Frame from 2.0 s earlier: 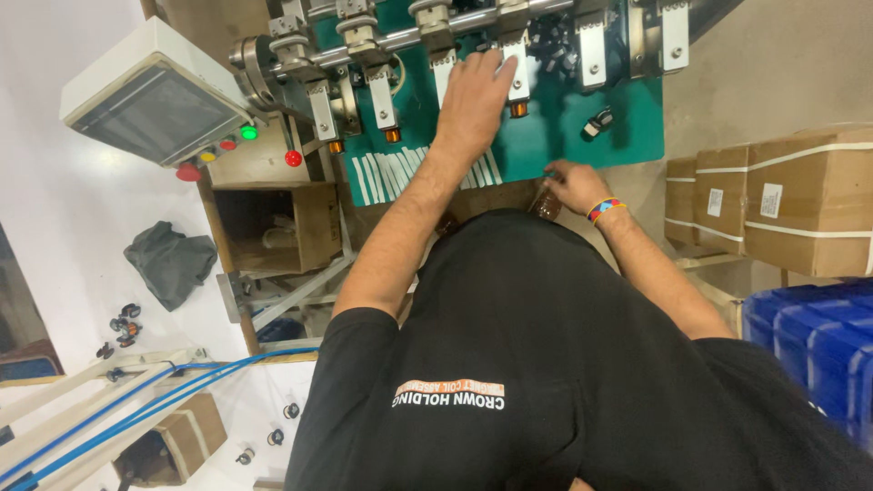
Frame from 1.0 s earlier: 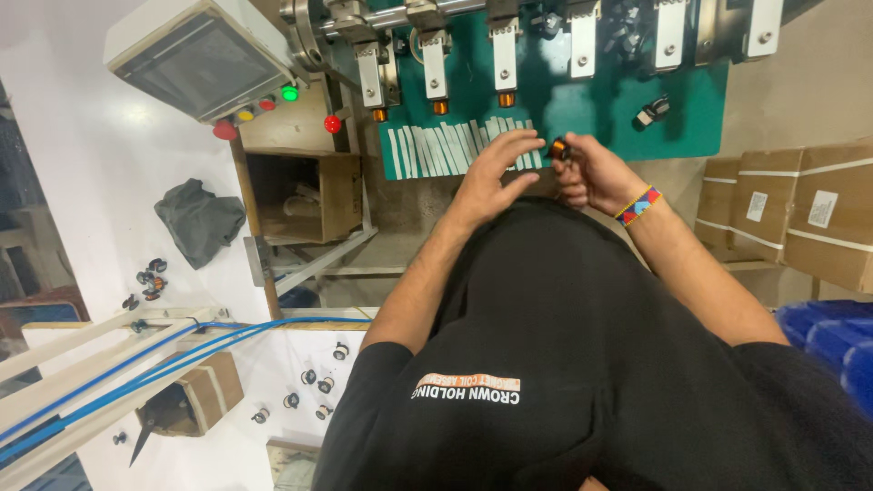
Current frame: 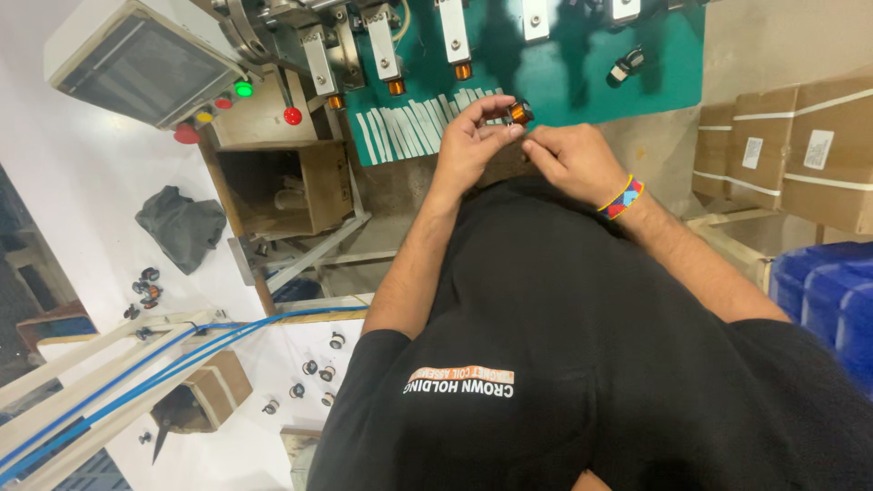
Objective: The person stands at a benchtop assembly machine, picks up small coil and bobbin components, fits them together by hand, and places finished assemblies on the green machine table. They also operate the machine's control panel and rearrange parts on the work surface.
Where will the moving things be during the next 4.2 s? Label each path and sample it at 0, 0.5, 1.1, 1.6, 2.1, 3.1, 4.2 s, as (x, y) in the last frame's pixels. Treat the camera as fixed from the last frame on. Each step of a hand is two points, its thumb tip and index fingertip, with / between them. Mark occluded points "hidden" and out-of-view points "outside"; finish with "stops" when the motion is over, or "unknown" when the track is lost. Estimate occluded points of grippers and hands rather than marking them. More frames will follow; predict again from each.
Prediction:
copper coil on black bobbin: (520, 113) (458, 148) (463, 143) (530, 127) (506, 127) (496, 130) (586, 98)
white tape strip: (505, 115) (505, 115) (497, 170) (536, 153) (506, 133) hidden hidden
left hand: (516, 133)/(513, 103) (465, 162)/(452, 141) (471, 158)/(459, 134) (525, 142)/(529, 112) (491, 133)/(508, 120) (508, 143)/(493, 108) (444, 98)/(445, 104)
right hand: (525, 149)/(535, 155) (509, 116)/(510, 93) (503, 156)/(500, 146) (540, 136)/(544, 107) (525, 124)/(526, 116) (517, 145)/(506, 123) (475, 76)/(463, 75)

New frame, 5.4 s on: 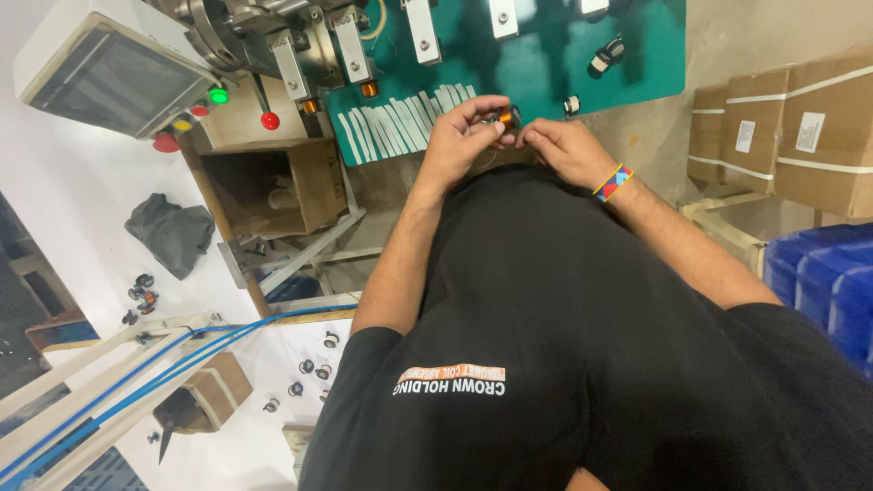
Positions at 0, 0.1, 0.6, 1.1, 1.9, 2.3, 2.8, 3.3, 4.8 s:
copper coil on black bobbin: (507, 119) (516, 136) (492, 108) (456, 113) (451, 156) (445, 136) (452, 112) (493, 138) (548, 70)
white tape strip: (472, 93) (472, 93) (472, 93) (472, 93) (472, 93) (454, 139) (469, 125) (485, 141) hidden
left hand: (499, 123)/(504, 98) (508, 144)/(517, 120) (491, 124)/(488, 94) (452, 124)/(448, 99) (449, 168)/(438, 143) (448, 150)/(426, 115) (456, 126)/(455, 98) (473, 142)/(483, 112) (326, 111)/(326, 111)
right hand: (528, 133)/(522, 143) (530, 132)/(526, 139) (498, 137)/(499, 145) (519, 140)/(523, 137) (453, 88)/(458, 83) (462, 152)/(459, 133) (478, 149)/(481, 147) (497, 113)/(499, 106) (431, 123)/(429, 102)

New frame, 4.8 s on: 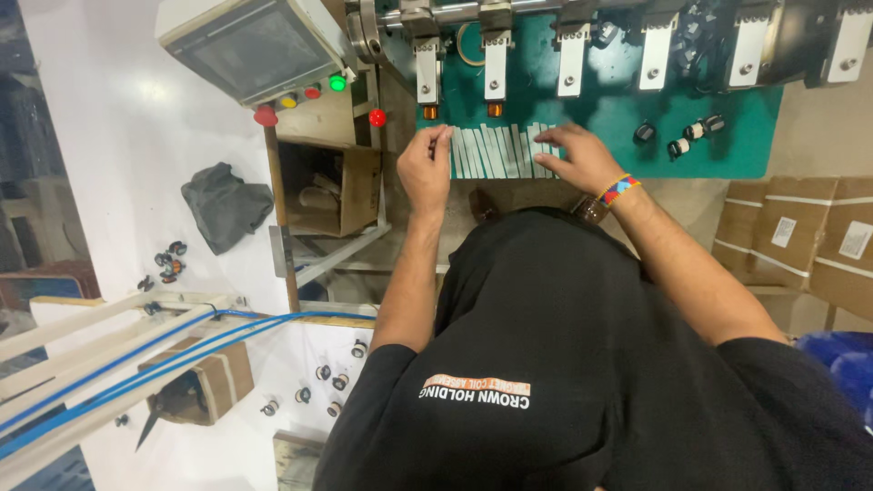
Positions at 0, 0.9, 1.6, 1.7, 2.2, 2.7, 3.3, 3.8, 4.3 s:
copper coil on black bobbin: (495, 109) (595, 151) (599, 147) (593, 147) (500, 175) (559, 157) (585, 140) (558, 141) (575, 162)
white tape strip: (555, 150) (555, 150) (555, 150) (555, 150) (555, 150) (563, 178) (600, 153) (602, 169) (575, 133)
left hand: (451, 118)/(448, 119) (583, 164)/(589, 131) (594, 159)/(593, 131) (582, 162)/(578, 134) (501, 189)/(495, 164) (557, 172)/(553, 130) (589, 152)/(586, 124) (549, 150)/(552, 126) (562, 183)/(581, 145)
right hand: (536, 152)/(537, 133) (606, 135)/(598, 177) (603, 178)/(600, 182) (586, 184)/(580, 189) (548, 128)/(551, 118) (572, 173)/(573, 152) (623, 182)/(619, 184) (619, 150)/(620, 148) (586, 156)/(581, 171)

